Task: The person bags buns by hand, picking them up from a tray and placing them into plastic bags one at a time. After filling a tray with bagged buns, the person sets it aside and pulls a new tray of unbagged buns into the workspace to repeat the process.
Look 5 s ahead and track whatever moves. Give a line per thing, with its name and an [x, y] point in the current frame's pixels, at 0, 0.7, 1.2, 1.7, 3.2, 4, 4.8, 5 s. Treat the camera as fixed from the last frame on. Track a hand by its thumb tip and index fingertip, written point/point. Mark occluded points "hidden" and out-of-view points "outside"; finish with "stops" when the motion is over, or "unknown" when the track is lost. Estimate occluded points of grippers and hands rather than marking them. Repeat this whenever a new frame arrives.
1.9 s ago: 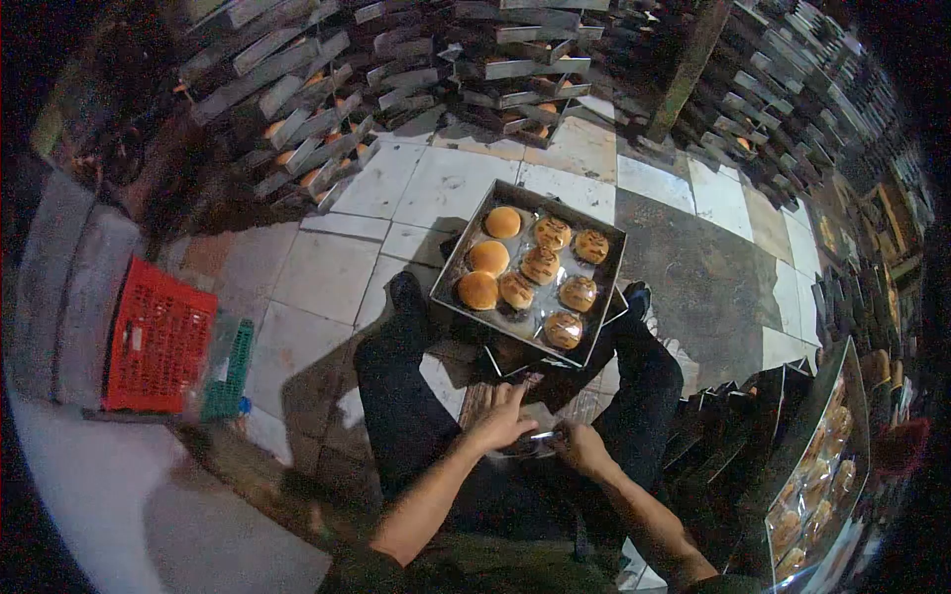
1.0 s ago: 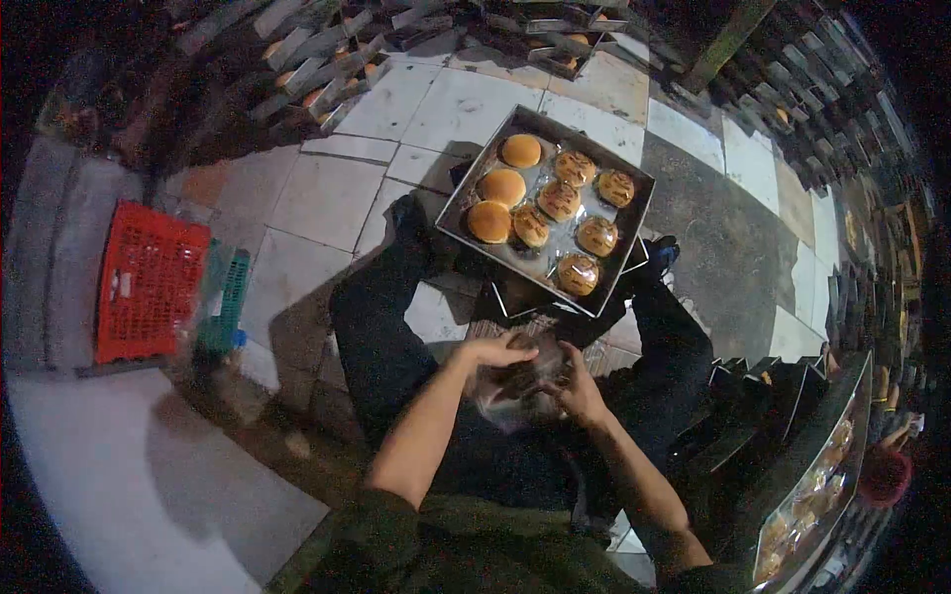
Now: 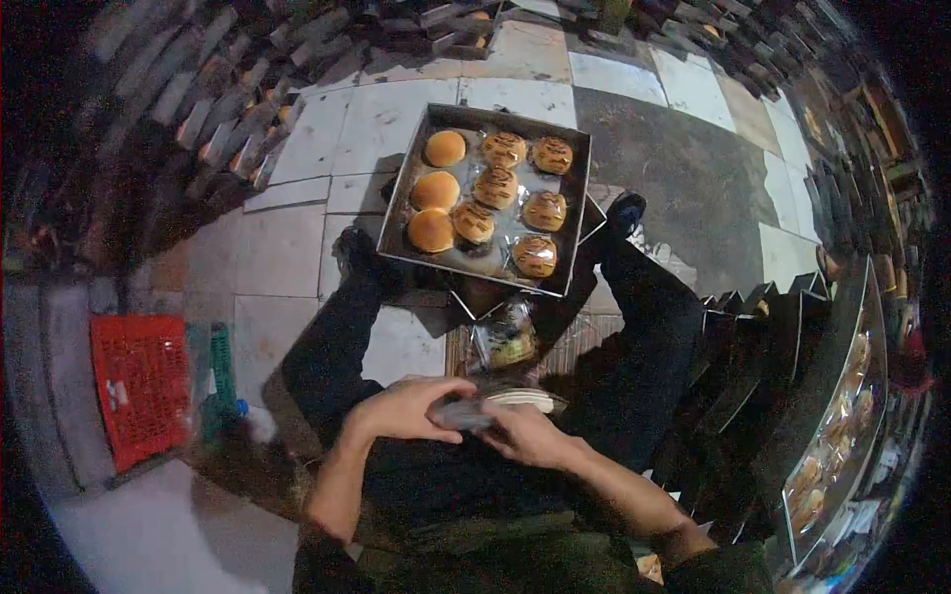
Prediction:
stack of printed plastic bags: [490, 408] [468, 376] [495, 397] [496, 413] [493, 396] [501, 403] stops
small bundle of clear plastic bags: [502, 339] [502, 339] [502, 339] [502, 339] [502, 339] [490, 373] [440, 355] [372, 372]
left hand: [458, 425]/[467, 379] [419, 376]/[412, 355] [533, 501]/[500, 471] [520, 492]/[501, 470] [434, 370]/[436, 384] [445, 308]/[450, 299] [428, 337]/[429, 336] [373, 337]/[377, 331]
right hand: [483, 426]/[484, 401] [504, 367]/[495, 326] [494, 366]/[464, 345] [502, 406]/[501, 400] [494, 358]/[487, 340] [516, 342]/[523, 339] [504, 336]/[509, 332] [472, 327]/[480, 264]

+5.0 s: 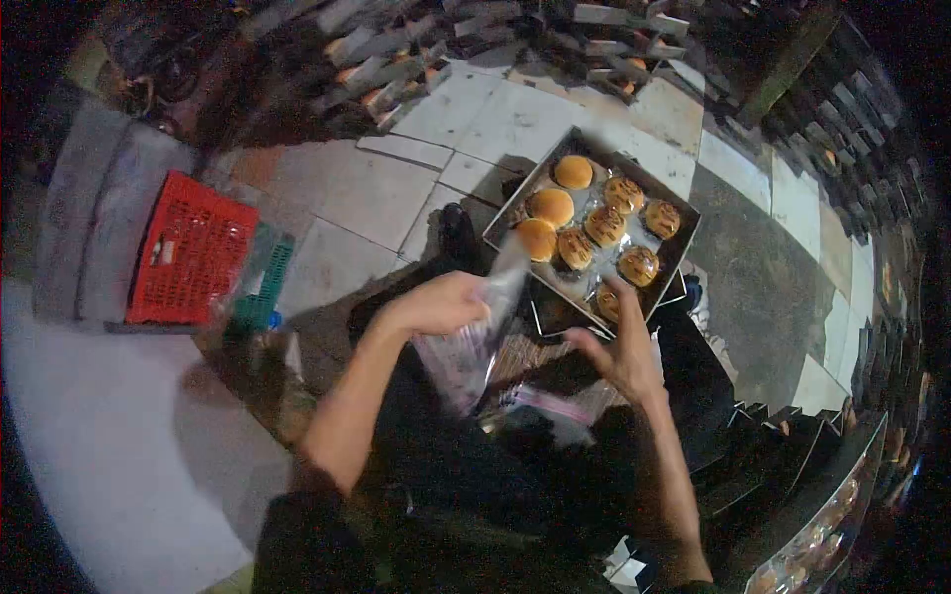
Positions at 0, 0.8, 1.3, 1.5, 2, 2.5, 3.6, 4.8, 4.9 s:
stack of printed plastic bags: [542, 416] [459, 428] [451, 440] [446, 415] [566, 408] [528, 403] [537, 412] stops
clear printed plastic bag: hidden hidden hidden hidden hidden hidden [539, 306] [478, 292] [477, 290]
left hand: [487, 308]/[488, 305] [375, 427]/[383, 414] [361, 452]/[348, 429] [379, 422]/[377, 408] [528, 401]/[525, 395] [518, 423]/[508, 410] [502, 312]/[494, 319] [455, 317]/[459, 317] [458, 315]/[465, 320]
right hand: [574, 336]/[601, 287] [438, 438]/[450, 410] [414, 443]/[408, 423] [424, 423]/[424, 395] [578, 421]/[575, 417] [567, 417]/[582, 396] [588, 253]/[589, 262] [530, 211]/[551, 218] [520, 215]/[544, 217]

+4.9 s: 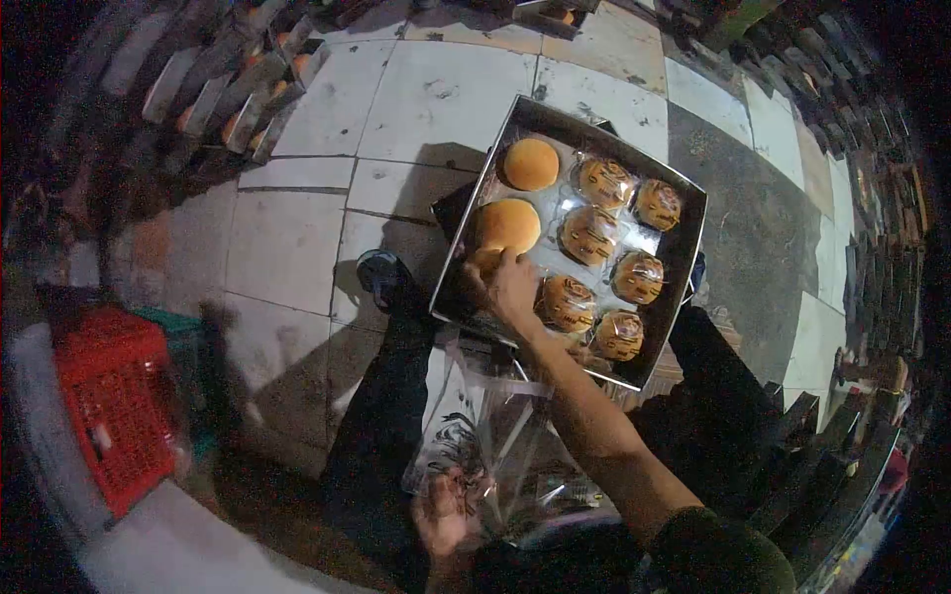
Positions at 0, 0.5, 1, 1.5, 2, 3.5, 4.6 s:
round golden bun: [508, 226] [530, 389] [640, 496] [539, 593] [499, 482] [484, 590] [486, 476]
round golden bun: [483, 276] [513, 316] stops
clear printed plastic bag: [453, 423] [468, 394] [554, 473] [504, 489] [505, 457] [488, 564] [484, 462]
left hand: [443, 476]/[452, 469] [437, 487]/[452, 475] [557, 548]/[552, 526] outside/[496, 590] [419, 546]/[493, 516] outside outside
right hand: [475, 263]/[508, 250] [524, 386]/[510, 352] [683, 556]/[685, 483] outside outside outside outside/[502, 584]

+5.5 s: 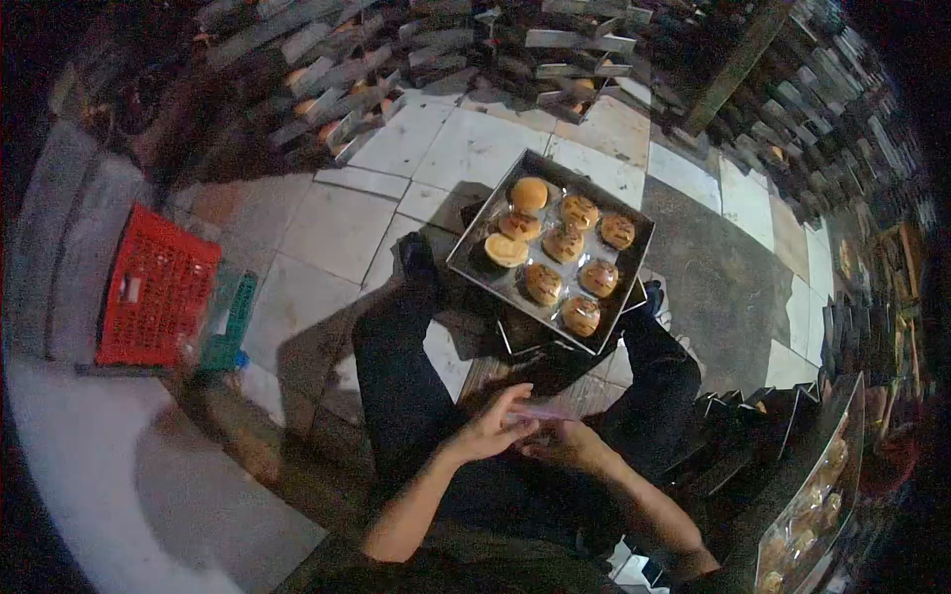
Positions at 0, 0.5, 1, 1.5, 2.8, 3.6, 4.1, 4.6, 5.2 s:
round golden bun: [505, 249] [505, 249] [490, 237] [558, 272] [447, 301] [467, 325] [469, 316] [460, 443] [439, 427]
clear printed plastic bag: hidden [540, 362] [462, 319] [506, 338] [468, 334] [478, 343] [484, 331] [462, 428] [441, 411]
left hand: [532, 419]/[528, 384] [482, 340]/[487, 334] [425, 286]/[427, 290] [449, 302]/[448, 298] [374, 287]/[421, 260] [398, 309]/[434, 278] [399, 343]/[432, 310] [396, 404]/[391, 405] [376, 376]/[372, 370]
right hand: [532, 448]/[540, 418] [563, 293]/[559, 292] [486, 235]/[495, 228] [572, 224]/[557, 216] [480, 400]/[483, 386] [529, 417]/[533, 401] [564, 458]/[608, 335] [443, 390]/[448, 395] [411, 354]/[429, 361]

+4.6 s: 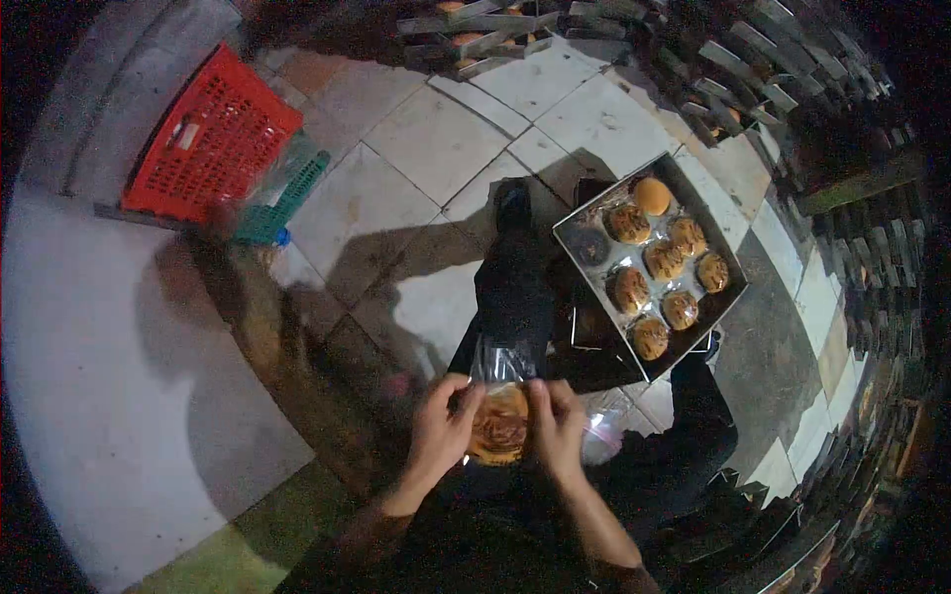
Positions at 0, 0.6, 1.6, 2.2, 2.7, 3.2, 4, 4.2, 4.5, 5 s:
stack of printed plastic bags: [600, 437] [600, 437] [600, 437] [575, 432] [595, 432] [583, 434] stops
round golden bun: [499, 423] [491, 405] [599, 239] stops
round golden bun: [651, 195] [651, 195] [651, 195] [651, 195] [651, 195] [651, 195] [695, 321] [658, 397] [573, 469] [588, 338]
clear printed plastic bag: [501, 404] [495, 387] [599, 239] stops
clear printed plastic bag: hidden hidden hidden hidden [677, 399] [594, 318] [623, 370] [612, 384] [565, 419] [583, 345]
left hand: [480, 384]/[471, 380] [498, 366]/[494, 356] [484, 399]/[487, 388] [616, 387]/[614, 375] [608, 402]/[607, 390] [570, 327]/[560, 337] [595, 343]/[590, 339] [581, 337]/[560, 313] [558, 425]/[598, 333] [538, 306]/[609, 313]
right hand: [534, 385]/[534, 390] [553, 359]/[564, 371] [635, 334]/[645, 335] [568, 456]/[577, 448] [708, 341]/[704, 345] [672, 221]/[672, 220] [727, 286]/[701, 278] [683, 399]/[697, 363] [522, 571]/[615, 495] [579, 412]/[586, 398]

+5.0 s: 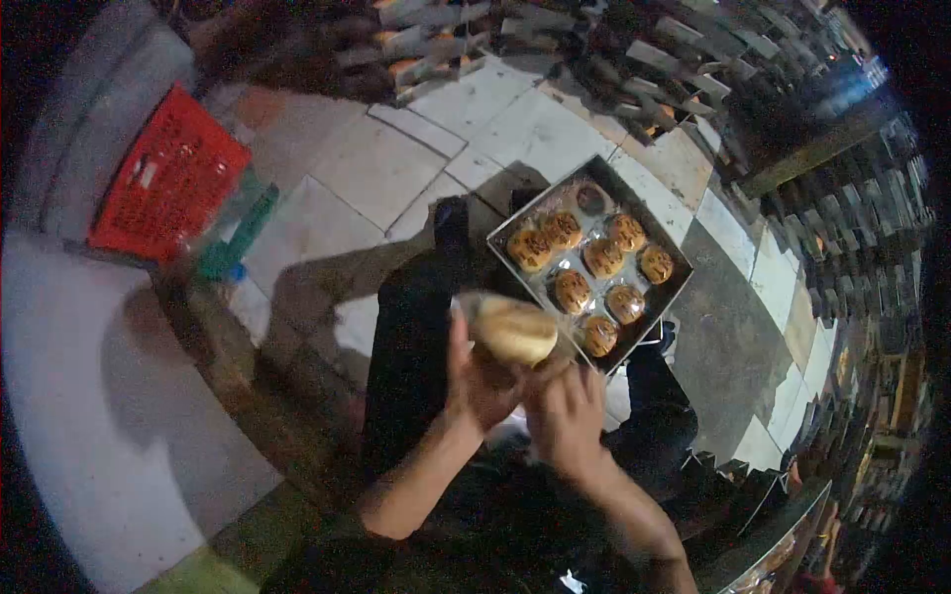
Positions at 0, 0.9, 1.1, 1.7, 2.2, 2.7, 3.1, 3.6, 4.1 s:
metal baking tray of buns: [591, 263] [591, 263] [591, 263] [591, 263] [591, 263] [591, 263] [591, 261] [634, 261] [815, 530]
round golden bun: [516, 333] [568, 356] [566, 413] [443, 445] [434, 362] [541, 258] [626, 183] stops
clear printed plastic bag: [516, 342] [559, 353] [554, 412] [448, 435] [434, 362] [540, 258] [626, 183] stops
left hand: [457, 304]/[527, 304] [509, 359]/[554, 353] [496, 415]/[491, 380] [431, 420]/[423, 414] [377, 374]/[372, 373] [286, 394]/[282, 374] [428, 384]/[404, 370] [407, 289]/[387, 263] [827, 576]/[878, 483]
right hand: [513, 403]/[517, 389] [583, 497]/[640, 428] [566, 448]/[609, 392] [475, 416]/[479, 419] [486, 363]/[492, 376] [579, 268]/[616, 223] [616, 338]/[630, 336] [646, 394]/[662, 379] outside

